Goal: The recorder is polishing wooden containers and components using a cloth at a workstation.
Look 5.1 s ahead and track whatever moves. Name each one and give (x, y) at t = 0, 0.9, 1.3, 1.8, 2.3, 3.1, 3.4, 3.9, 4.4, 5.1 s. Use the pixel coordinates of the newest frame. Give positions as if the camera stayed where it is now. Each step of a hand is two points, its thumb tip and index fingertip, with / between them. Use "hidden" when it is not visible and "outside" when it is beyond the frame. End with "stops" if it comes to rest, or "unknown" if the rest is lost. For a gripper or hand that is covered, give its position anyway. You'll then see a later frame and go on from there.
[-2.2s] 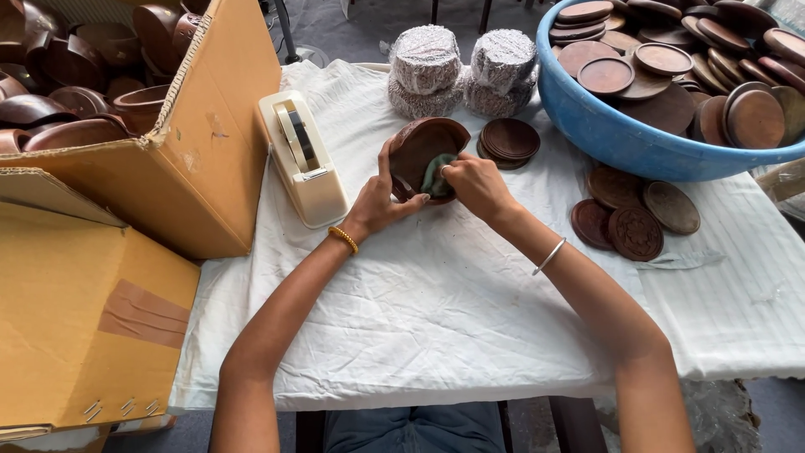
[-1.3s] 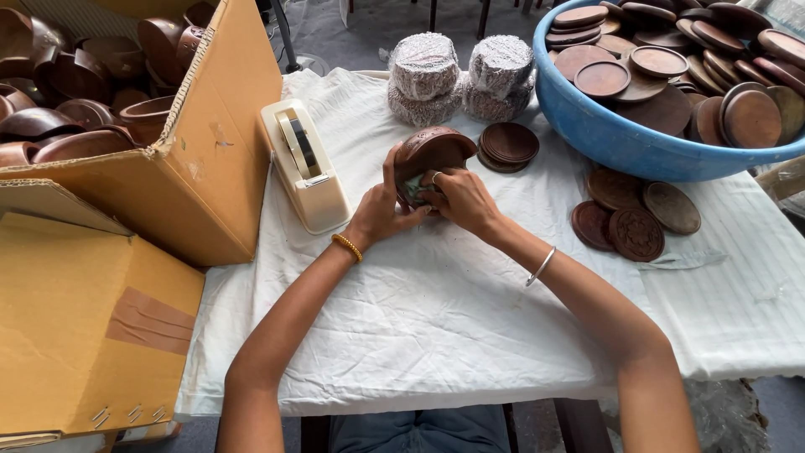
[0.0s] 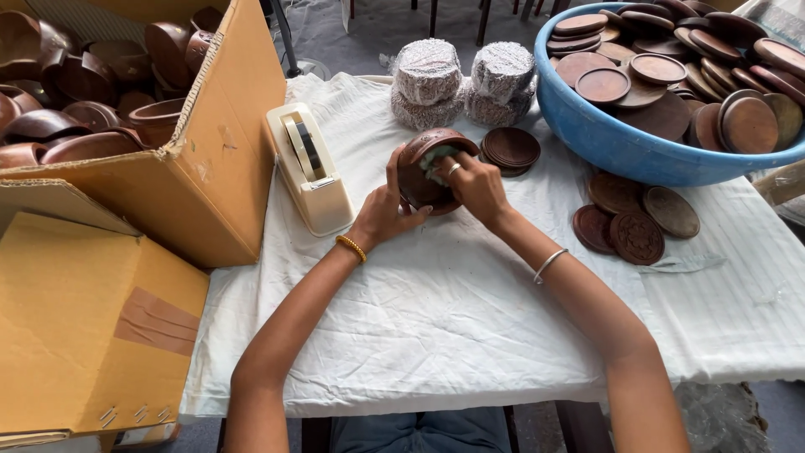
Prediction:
light green cloth: (436, 160) (433, 159) (416, 177) (418, 173) (412, 178) (415, 181) (442, 191) (420, 193) (423, 195) (443, 185)
right hand: (443, 171)/(444, 162) (434, 176)/(439, 149) (424, 198)/(421, 187) (425, 199)/(405, 176) (433, 192)/(421, 152) (428, 194)/(409, 180) (453, 196)/(447, 192) (419, 191)/(422, 187) (436, 206)/(433, 192) (448, 196)/(444, 181)

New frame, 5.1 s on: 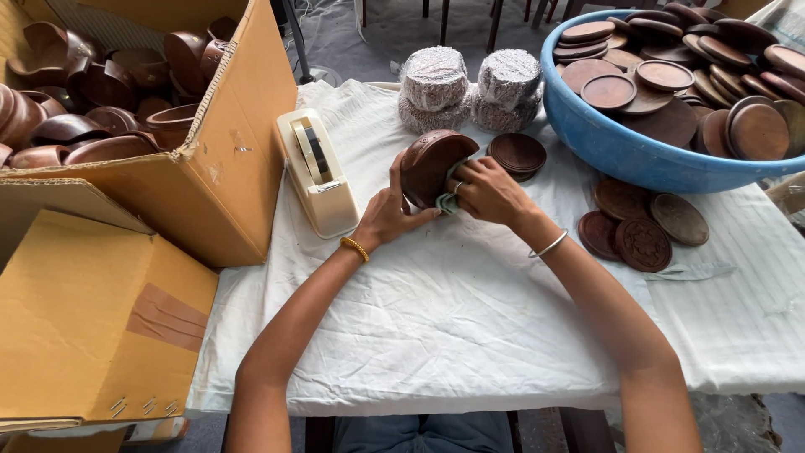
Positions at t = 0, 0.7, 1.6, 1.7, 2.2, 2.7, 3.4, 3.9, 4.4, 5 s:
round dark wooden coaster holder: (436, 169) (428, 165) (421, 171) stops
light green cloth: (450, 191) (455, 192) (445, 200) (453, 191) (436, 204) (451, 192) (460, 190) (455, 193) (447, 196) (463, 183)
left hand: (436, 213)/(398, 148) (431, 209)/(414, 156) (424, 210)/(419, 182) (427, 210)/(419, 184) (426, 209)/(413, 194) (426, 210)/(422, 187) stops
right hand: (456, 201)/(451, 187) (451, 195)/(457, 178) (443, 218)/(429, 182) (456, 202)/(441, 179) (443, 205)/(425, 181) (462, 198)/(447, 178) (469, 192)/(456, 173) (464, 195)/(443, 180) (460, 203)/(449, 181) (472, 187)/(447, 173)

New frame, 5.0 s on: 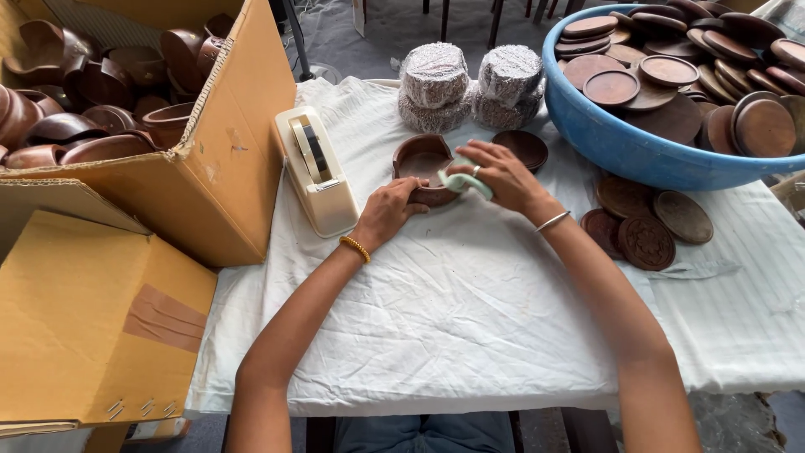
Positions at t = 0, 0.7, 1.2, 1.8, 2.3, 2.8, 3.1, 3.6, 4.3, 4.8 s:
light green cloth: (464, 181) (445, 194) (461, 188) (467, 182) (437, 196) (463, 185) (448, 192) (455, 188) (448, 200) (453, 179)
right hand: (473, 185)/(448, 171) (456, 204)/(433, 183) (465, 191)/(453, 172) (473, 179)/(453, 162) (450, 192)/(445, 172) (467, 186)/(447, 171) (460, 200)/(446, 175) (465, 188)/(448, 173) (454, 193)/(441, 182) (449, 196)/(448, 156)

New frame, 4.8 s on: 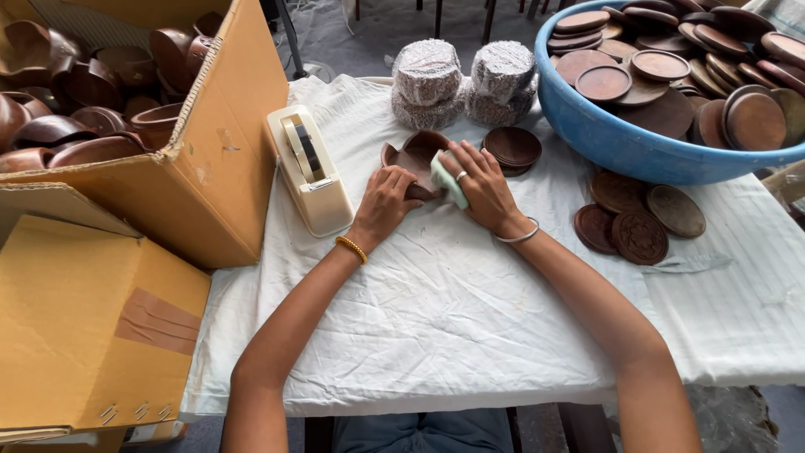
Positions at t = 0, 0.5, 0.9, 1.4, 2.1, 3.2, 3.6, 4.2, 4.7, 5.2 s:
light green cloth: (447, 177) (443, 191) (446, 186) (438, 202) (442, 194) (450, 183) (438, 200) (437, 189) (436, 199) (443, 183)
right hand: (443, 194)/(441, 155) (451, 193)/(432, 170) (447, 188)/(435, 173) (436, 205)/(421, 171) (448, 207)/(430, 174) (451, 190)/(435, 165) (434, 209)/(423, 176) (439, 191)/(420, 168) (435, 206)/(424, 175) (447, 186)/(434, 161)

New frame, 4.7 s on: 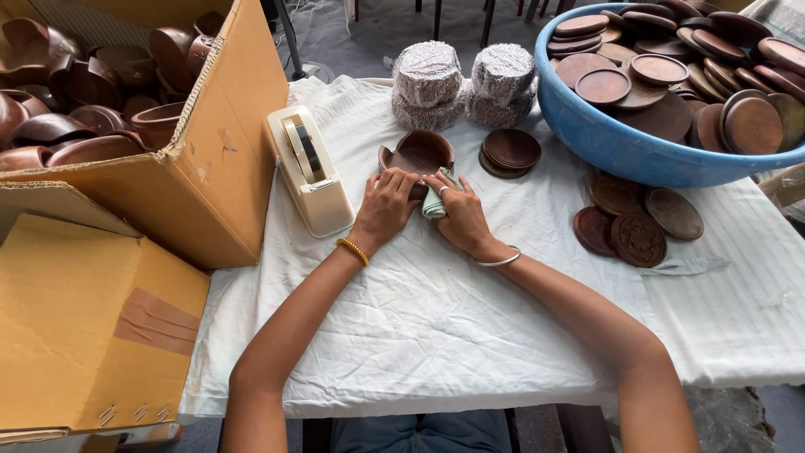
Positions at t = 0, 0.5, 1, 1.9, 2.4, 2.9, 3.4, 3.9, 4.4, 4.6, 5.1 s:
round dark wooden coaster holder: (416, 165) (416, 164) (418, 165) (420, 165) (418, 164) (418, 164) (418, 164) (417, 165) (426, 162) (414, 160) (395, 163)
light green cloth: (435, 199) (443, 184) (433, 203) (440, 200) (441, 201) (439, 201) (438, 203) (446, 188) (426, 203) (439, 194) (428, 190)
left hand: (416, 201)/(415, 177) (419, 204)/(415, 175) (416, 201)/(416, 176) (416, 203)/(416, 177) (415, 203)/(416, 175) (415, 201)/(416, 177) (414, 201)/(415, 176) (417, 205)/(399, 169) (408, 198)/(403, 165) (416, 195)/(412, 174) (415, 200)/(399, 178)
right hand: (434, 206)/(424, 175) (446, 186)/(434, 161) (438, 207)/(427, 178) (441, 204)/(427, 178) (443, 205)/(428, 178) (442, 207)/(427, 179) (440, 212)/(427, 177) (446, 191)/(439, 158) (431, 217)/(416, 187) (439, 205)/(435, 179) (441, 210)/(419, 166)

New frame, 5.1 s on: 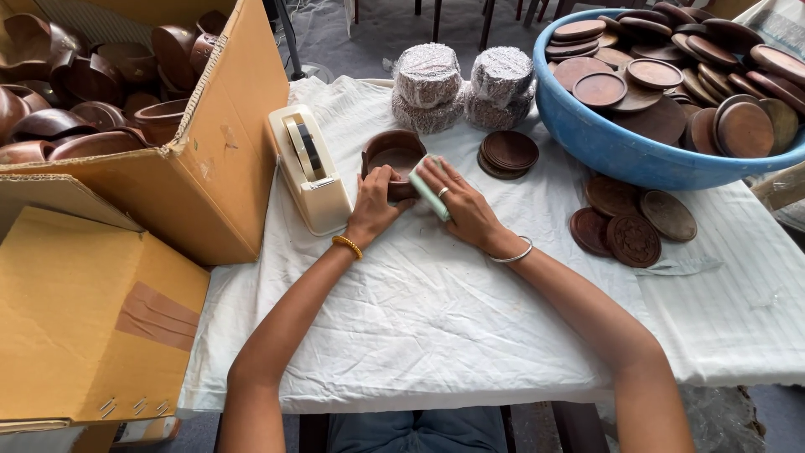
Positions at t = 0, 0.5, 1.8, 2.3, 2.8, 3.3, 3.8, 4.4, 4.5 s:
round dark wooden coaster holder: (395, 165) (408, 167) (409, 168) (409, 169) (410, 173) (404, 185) (404, 184) (420, 191) (413, 188)
light green cloth: (428, 191) (435, 190) (442, 185) (444, 187) (450, 176) (429, 176) (417, 188) (456, 168) (455, 169)
left hand: (414, 201)/(399, 180) (417, 206)/(413, 183) (416, 208)/(404, 186) (418, 210)/(412, 185) (428, 210)/(411, 179) (422, 209)/(408, 185) (429, 207)/(412, 184) (430, 224)/(427, 199) (426, 220)/(423, 195)
right hand: (439, 211)/(419, 167) (442, 200)/(431, 162) (452, 189)/(435, 166) (445, 192)/(434, 167) (435, 191)/(454, 142) (432, 200)/(436, 158) (410, 217)/(410, 175) (471, 170)/(451, 167) (455, 179)/(460, 152)

